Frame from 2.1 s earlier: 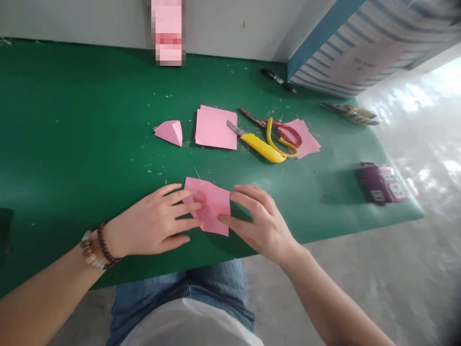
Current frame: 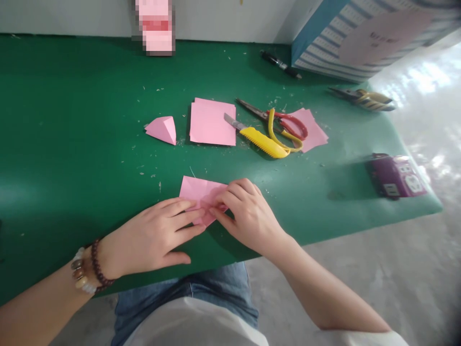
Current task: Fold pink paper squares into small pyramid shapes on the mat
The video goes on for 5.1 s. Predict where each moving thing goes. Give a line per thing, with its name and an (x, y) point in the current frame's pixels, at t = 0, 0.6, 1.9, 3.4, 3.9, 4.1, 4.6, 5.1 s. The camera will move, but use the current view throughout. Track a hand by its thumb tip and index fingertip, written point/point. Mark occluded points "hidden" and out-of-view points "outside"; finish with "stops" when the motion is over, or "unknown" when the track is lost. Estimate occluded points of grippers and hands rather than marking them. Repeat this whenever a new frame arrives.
creased pink origami paper: (203, 199) (205, 200) (204, 200) (205, 200) (207, 203) (209, 202) (209, 208) (206, 205)
left hand: (190, 256)/(207, 226) (188, 250)/(211, 226) (188, 254)/(207, 229) (187, 260)/(204, 212) (192, 258)/(208, 229) (192, 255)/(198, 227) (190, 252)/(202, 225) (193, 258)/(208, 224)
right hand: (212, 204)/(217, 206) (216, 209)/(213, 207) (217, 208)/(214, 208) (203, 228)/(203, 229) (244, 193)/(227, 185) (233, 204)/(220, 205) (221, 224)/(216, 221) (213, 212)/(214, 215)

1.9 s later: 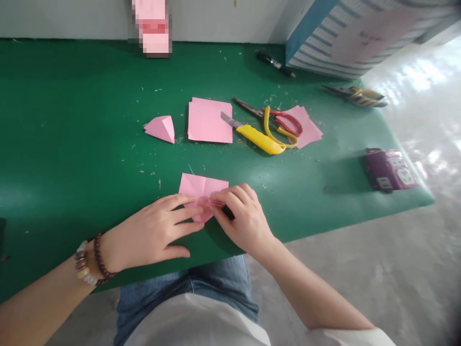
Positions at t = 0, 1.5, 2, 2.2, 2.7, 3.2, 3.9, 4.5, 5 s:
creased pink origami paper: (203, 196) (204, 197) (206, 199) (208, 198) (208, 204) (205, 201) stops
left hand: (189, 249)/(207, 224) (188, 254)/(203, 208) (192, 252)/(207, 224) (192, 249)/(198, 222) (190, 247)/(201, 221) (193, 252)/(207, 219) (189, 256)/(207, 225) (190, 253)/(210, 223) (190, 249)/(206, 224)
right hand: (215, 204)/(213, 204) (203, 223)/(203, 224) (242, 188)/(225, 181) (232, 200)/(219, 201) (220, 218)/(215, 216) (212, 207)/(213, 211) (212, 205)/(212, 210) (213, 207)/(210, 208) (207, 224)/(209, 223)

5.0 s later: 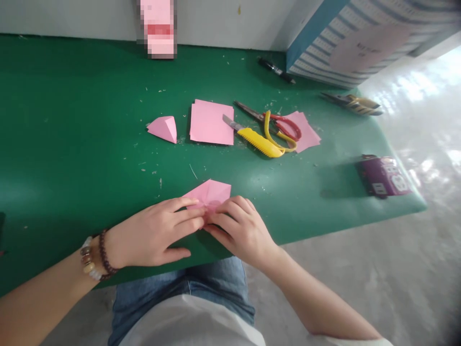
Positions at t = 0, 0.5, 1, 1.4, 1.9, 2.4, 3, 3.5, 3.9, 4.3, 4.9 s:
left hand: (189, 248)/(205, 223) (187, 253)/(205, 229) (187, 256)/(204, 231) (185, 255)/(202, 232) (188, 254)/(196, 232) (190, 245)/(197, 217) (192, 244)/(203, 214) (190, 248)/(207, 216) (191, 247)/(211, 214) (192, 246)/(212, 210) (189, 246)/(204, 222)
right hand: (207, 224)/(208, 222) (212, 220)/(208, 221) (222, 254)/(216, 245) (238, 239)/(236, 227) (252, 217)/(247, 215) (230, 214)/(221, 215) (213, 199)/(210, 198) stops

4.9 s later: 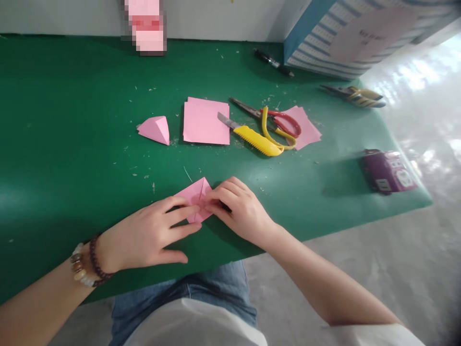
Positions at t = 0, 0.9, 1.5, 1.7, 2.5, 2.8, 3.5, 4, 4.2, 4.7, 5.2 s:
creased pink origami paper: (198, 200) (200, 202) (200, 199) (200, 201) (199, 201) (200, 201) (200, 203) (196, 204) (196, 205) (200, 204) (201, 209)
left hand: (186, 254)/(200, 227) (189, 251)/(204, 220) (187, 250)/(203, 219) (185, 250)/(206, 217) (186, 251)/(203, 214) (188, 256)/(203, 210) (188, 257)/(209, 214) (183, 252)/(186, 227) (187, 256)/(193, 224) (170, 210)/(187, 202) (174, 212)/(196, 198)
right hand: (207, 202)/(207, 203) (232, 191)/(224, 191) (222, 245)/(206, 223) (231, 241)/(220, 225) (232, 211)/(228, 214) (207, 218)/(203, 223) (208, 212)/(204, 214) (208, 205)/(202, 209) (208, 205)/(200, 210) (225, 208)/(205, 195) (230, 198)/(220, 208)

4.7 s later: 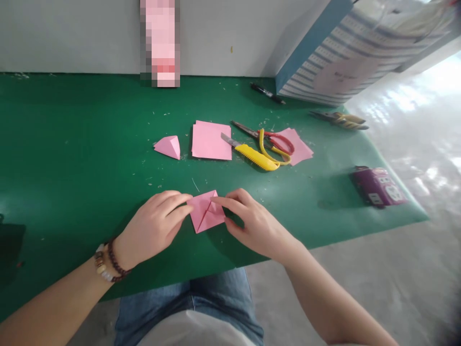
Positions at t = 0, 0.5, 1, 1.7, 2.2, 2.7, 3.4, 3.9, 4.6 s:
creased pink origami paper: (207, 210) (208, 215) (199, 217) (195, 210) (203, 200) (204, 195) (200, 196) (202, 195) (196, 193)
left hand: (180, 215)/(196, 209) (184, 217)/(204, 205) (192, 218)/(185, 204) (182, 199)/(184, 201) (195, 199)/(195, 180) (197, 191)/(191, 187) (195, 200)/(196, 190) (197, 194)/(200, 186) (188, 189)/(199, 177)
right hand: (229, 215)/(211, 203) (233, 206)/(225, 215) (225, 208)/(215, 211) (209, 211)/(201, 184) (217, 202)/(209, 182) (218, 195)/(213, 180) (217, 194)/(210, 184) (214, 189)/(205, 187) (207, 201)/(193, 192)

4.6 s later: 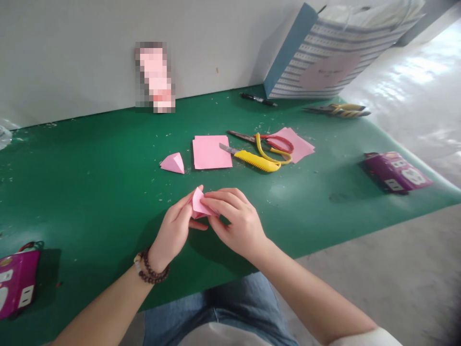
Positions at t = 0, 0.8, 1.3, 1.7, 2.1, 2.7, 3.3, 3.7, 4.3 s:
creased pink origami paper: (202, 204) (203, 204) (204, 209) (209, 214) (214, 210) (211, 210) (209, 209) (203, 209) (204, 211)
left hand: (195, 201)/(204, 188) (202, 201)/(204, 189) (200, 200)/(203, 196) (202, 206)/(204, 204) (202, 218)/(210, 196) (205, 214)/(211, 197) (198, 205)/(203, 197) (191, 204)/(196, 197) (200, 208)/(200, 196)
right hand: (213, 210)/(199, 203) (218, 213)/(207, 208) (210, 220)/(201, 199) (215, 207)/(213, 204) (215, 201)/(216, 196) (210, 199)/(212, 200) (218, 198)/(217, 192) (218, 220)/(206, 218) (214, 205)/(202, 188)

